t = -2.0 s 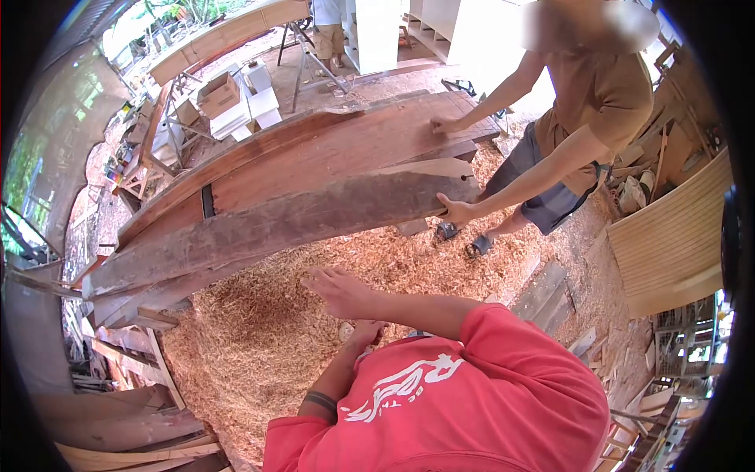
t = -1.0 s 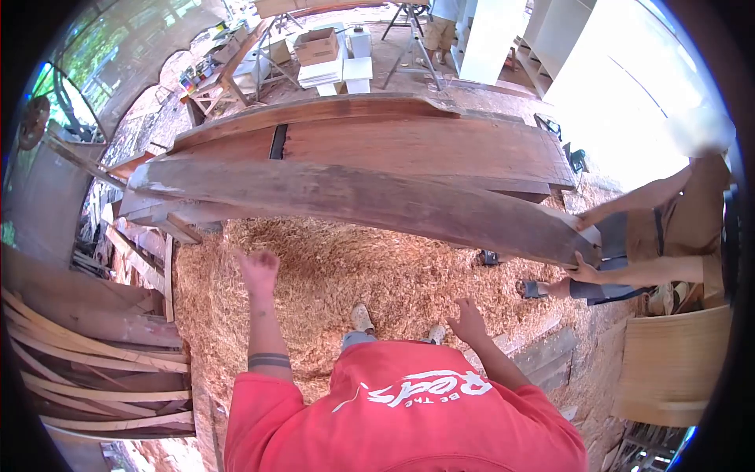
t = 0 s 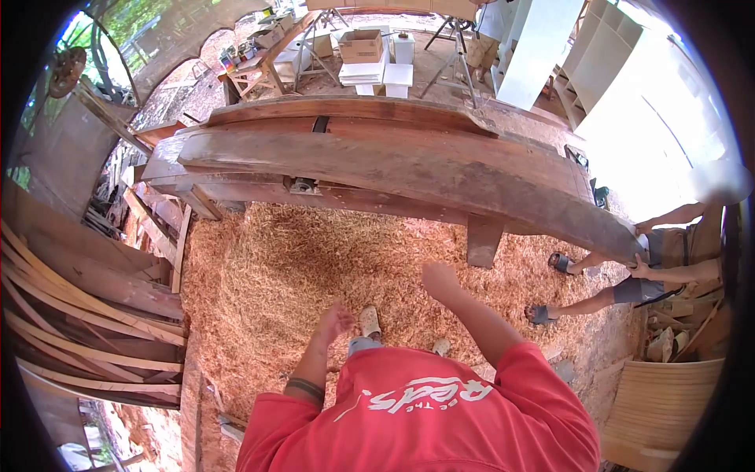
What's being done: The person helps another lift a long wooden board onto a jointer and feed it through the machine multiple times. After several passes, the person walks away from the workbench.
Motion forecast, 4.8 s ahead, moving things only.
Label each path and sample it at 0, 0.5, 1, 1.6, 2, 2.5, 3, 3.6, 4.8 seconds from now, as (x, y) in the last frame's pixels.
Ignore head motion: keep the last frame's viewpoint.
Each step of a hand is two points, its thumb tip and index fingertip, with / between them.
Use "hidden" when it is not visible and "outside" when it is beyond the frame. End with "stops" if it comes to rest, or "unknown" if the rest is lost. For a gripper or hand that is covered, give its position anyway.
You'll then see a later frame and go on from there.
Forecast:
left hand: (338, 299)/(344, 310) (287, 249)/(299, 251) (425, 325)/(427, 329) (280, 284)/(293, 287) (303, 244)/(322, 247) (418, 315)/(417, 323) (337, 288)/(347, 298) (343, 263)/(347, 269) (272, 266)/(292, 264)
right hand: (427, 276)/(430, 277) (485, 346)/(501, 332) (415, 275)/(422, 252) (483, 340)/(483, 341) (476, 362)/(481, 358) (431, 294)/(439, 273) (467, 316)/(466, 314) (481, 377)/(483, 372) (480, 366)/(483, 369)

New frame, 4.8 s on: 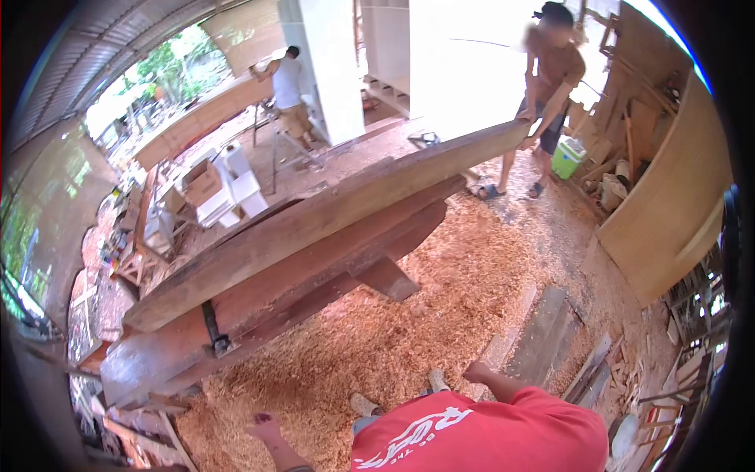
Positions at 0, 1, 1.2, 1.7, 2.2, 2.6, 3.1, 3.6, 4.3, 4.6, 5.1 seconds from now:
left hand: (242, 426)/(254, 415) (352, 410)/(353, 413) (349, 413)/(351, 416) (353, 415)/(355, 418) (353, 413)/(356, 417) (357, 412)/(359, 418) (358, 407)/(361, 413) (358, 405)/(362, 412) (364, 395)/(356, 397) (354, 380)/(340, 379) (321, 392)/(288, 393)
right hand: (461, 376)/(467, 374) (452, 376)/(455, 377) (444, 373)/(446, 373) (452, 379)/(456, 380) (449, 378)/(452, 378) (451, 378)/(454, 379) (450, 376)/(453, 377) (451, 373)/(455, 374) (458, 364)/(470, 348) (457, 350)/(472, 330) (427, 325)/(448, 303)

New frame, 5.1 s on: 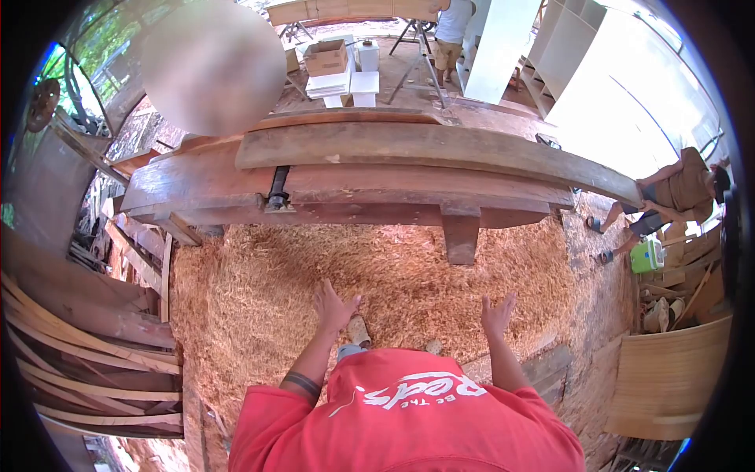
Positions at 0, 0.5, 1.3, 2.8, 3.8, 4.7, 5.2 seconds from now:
left hand: (358, 298)/(325, 280) (323, 283)/(285, 266) (261, 275)/(225, 266) unknown
right hand: (485, 299)/(512, 293) (438, 261)/(469, 246) (368, 234)/(393, 207) (319, 241)/(339, 206) unknown

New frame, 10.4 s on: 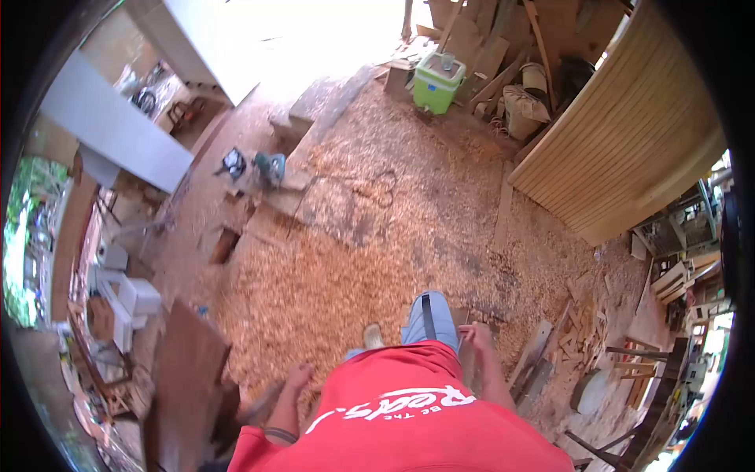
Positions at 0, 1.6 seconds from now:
left hand: (309, 363)/(309, 369) (294, 53)/(295, 56)
right hand: (473, 326)/(464, 340) (348, 10)/(350, 12)

